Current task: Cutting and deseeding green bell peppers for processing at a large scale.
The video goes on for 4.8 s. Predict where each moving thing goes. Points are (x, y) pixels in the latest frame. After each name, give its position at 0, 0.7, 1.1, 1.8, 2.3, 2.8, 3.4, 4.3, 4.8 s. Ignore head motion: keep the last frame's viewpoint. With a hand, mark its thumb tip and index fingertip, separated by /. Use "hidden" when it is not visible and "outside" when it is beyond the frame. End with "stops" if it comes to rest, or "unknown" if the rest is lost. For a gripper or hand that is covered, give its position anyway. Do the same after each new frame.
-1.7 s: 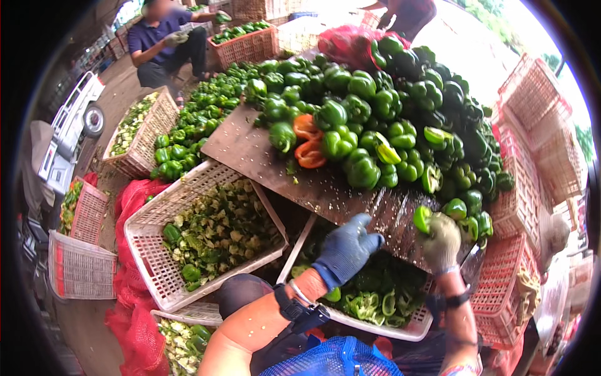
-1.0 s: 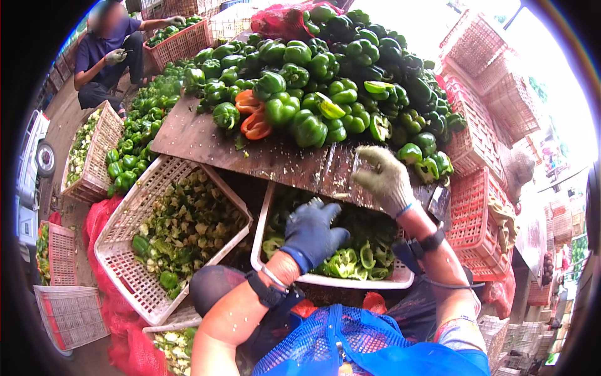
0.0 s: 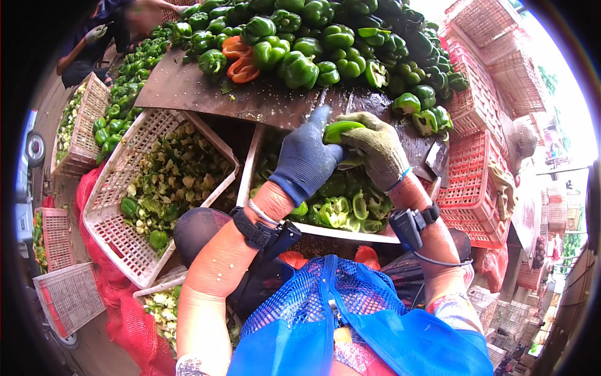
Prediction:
green pepper half: (343, 134) (315, 148) (330, 177) hidden hidden hidden hidden hidden hidden
green pepper half: (376, 73) (376, 73) (365, 68) (340, 134) (345, 169) (349, 171) (342, 172) (344, 153) (354, 179)
left hand: (339, 148)/(328, 117) (288, 137)/(279, 137) (198, 119)/(170, 106) (339, 128)/(339, 114) (347, 158)/(345, 131) (340, 168)/(337, 152) (330, 166)/(324, 160) (336, 148)/(328, 148) (318, 106)/(319, 105)
right hand: (340, 137)/(331, 118) (321, 153)/(317, 139) (360, 90)/(371, 73) (362, 142)/(363, 122) (356, 147)/(352, 125) (342, 157)/(342, 138) (332, 158)/(335, 145) (347, 165)/(348, 144) (361, 179)/(362, 155)

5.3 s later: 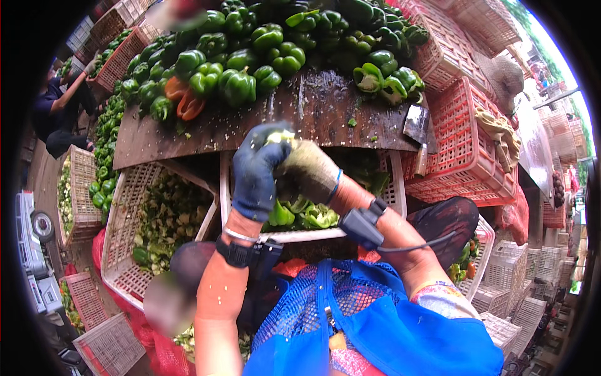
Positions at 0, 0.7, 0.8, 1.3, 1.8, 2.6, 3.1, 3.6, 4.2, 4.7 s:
green pepper half: (368, 78) (335, 95) (330, 98) (276, 141) (294, 155) (315, 144) (285, 145) (295, 141) hidden hidden
green pepper half: (393, 90) (393, 90) (393, 90) (393, 90) (393, 90) (393, 90) (393, 90) (393, 90) (394, 99) (318, 128)
left hand: (277, 146)/(281, 127) (269, 135)/(260, 122) (277, 134)/(265, 119) (287, 140)/(279, 132) (288, 146)/(295, 140) (332, 161)/(319, 145) (272, 122)/(274, 127) (211, 135)/(217, 137) (227, 150)/(226, 142) (311, 149)/(301, 136)
right hand: (269, 168)/(267, 167) (338, 101)/(335, 94) (335, 101)/(331, 94) (285, 153)/(288, 117) (298, 167)/(297, 147) (338, 145)/(329, 128) (296, 175)/(289, 163) (302, 151)/(304, 128) (393, 104)/(398, 86) (335, 135)/(329, 123)

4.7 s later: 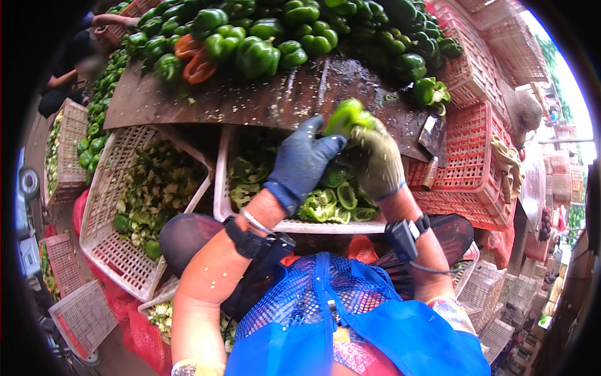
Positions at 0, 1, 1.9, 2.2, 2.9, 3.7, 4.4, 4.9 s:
green pepper half: (348, 120) (332, 161) hidden hidden hidden hidden hidden hidden
green pepper half: (426, 91) (426, 91) (426, 90) (355, 119) (342, 146) (327, 171) hidden hidden
green pepper half: (440, 95) (440, 95) (440, 95) (440, 95) (440, 95) (440, 95) (404, 105) (322, 137)
left hand: (331, 139)/(320, 122) (318, 163)/(310, 126) (233, 126)/(224, 106) (314, 116)/(308, 110) (336, 167)/(331, 133) (310, 151)/(318, 138) (196, 124)/(172, 106) (331, 130)/(334, 119)
right hand: (360, 130)/(353, 115) (331, 174)/(324, 148) (411, 96)/(422, 94) (366, 134)/(367, 123) (329, 157)/(326, 137) (333, 171)/(324, 154) (393, 110)/(405, 88) (343, 151)/(342, 135)

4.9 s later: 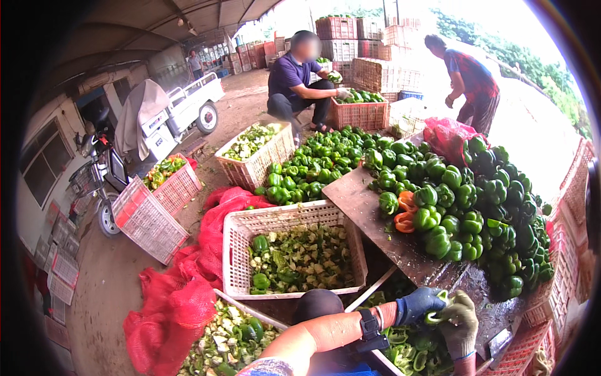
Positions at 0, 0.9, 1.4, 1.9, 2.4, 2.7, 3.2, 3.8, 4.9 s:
cleaver with wooden handle: (499, 344) (499, 344) (499, 344) (499, 344) (498, 348) (510, 324) (472, 298) (511, 296) (479, 259)
green pepper half: (436, 308) (433, 323) hidden hidden hidden hidden hidden hidden hidden
large green bell pepper: (437, 243) (437, 243) (437, 243) (431, 263) (469, 281) (469, 281) (469, 281) (455, 282) (452, 278)
left hand: (444, 306)/(449, 301) (431, 310)/(430, 300) (354, 229)/(345, 201) (424, 273)/(426, 244) (442, 299)/(443, 273) (436, 295)/(437, 276) (442, 288)/(444, 270) (437, 292)/(441, 272) (432, 303)/(445, 284)
right hand: (443, 320)/(449, 311) (432, 319)/(429, 312) (451, 297)/(469, 277) (427, 275)/(437, 251) (486, 361)/(496, 356) (504, 347)/(506, 335) (466, 311)/(469, 303) (504, 307)/(504, 307) (486, 277)/(489, 273)

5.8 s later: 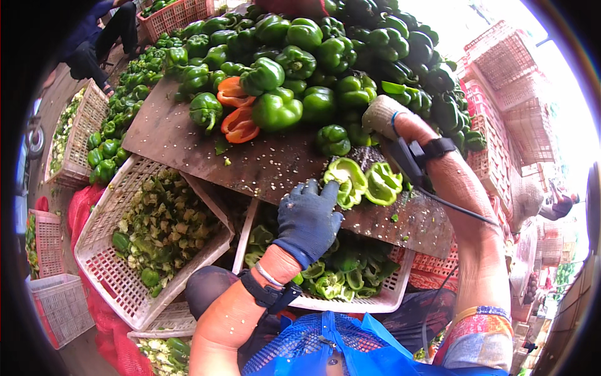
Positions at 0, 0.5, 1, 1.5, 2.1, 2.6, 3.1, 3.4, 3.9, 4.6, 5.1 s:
cleaver with wooden handle: (351, 96) (332, 68) (320, 74) (270, 125) (278, 49) (316, 71) (429, 207) stops
dark green bell pepper: (431, 167) (431, 167) (431, 167) (431, 167) (431, 167) (431, 167) (431, 167) (430, 169) (412, 187) (348, 290) (316, 322)
light green bell pepper: (277, 109) (277, 109) (277, 109) (277, 127) (275, 140) (258, 159) (249, 157) stops
left hand: (329, 215)/(327, 186) (318, 207)/(312, 180) (304, 189)/(290, 164) (267, 156)/(247, 121) (270, 158)/(250, 130) (233, 147)/(221, 124) (245, 163)/(228, 139) (242, 174)/(230, 147) (371, 235)/(353, 192) (331, 264)/(328, 228) (315, 245)/(305, 237)
right hand: (367, 116)/(364, 112) (364, 106)/(364, 97) (350, 115)/(346, 102) (309, 147)/(318, 146) (292, 106)/(293, 102) (338, 96)/(338, 103) (427, 209)/(427, 213) (429, 167)/(434, 154) (402, 191)/(401, 177) (364, 287)/(339, 245) (310, 313)/(297, 272)

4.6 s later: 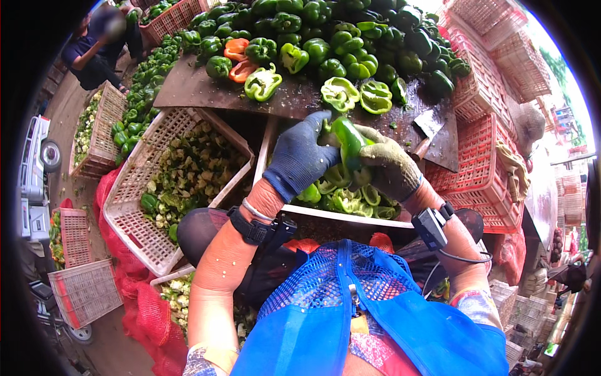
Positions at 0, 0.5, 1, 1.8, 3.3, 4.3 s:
large green bell pepper: (340, 94) (340, 94) (340, 94) (336, 96) (350, 169) hidden
dark green bell pepper: (347, 146) (327, 201) hidden hidden hidden hidden
left hand: (338, 148)/(330, 116) (324, 138)/(314, 131) (327, 167)/(328, 145) (283, 118)/(274, 104) (323, 117)/(324, 113) (249, 112)/(237, 96)
right hand: (365, 152)/(343, 132) (322, 195)/(310, 167) (324, 151)/(321, 139) (340, 108)/(338, 97) (360, 151)/(361, 148) (369, 94)/(382, 84)

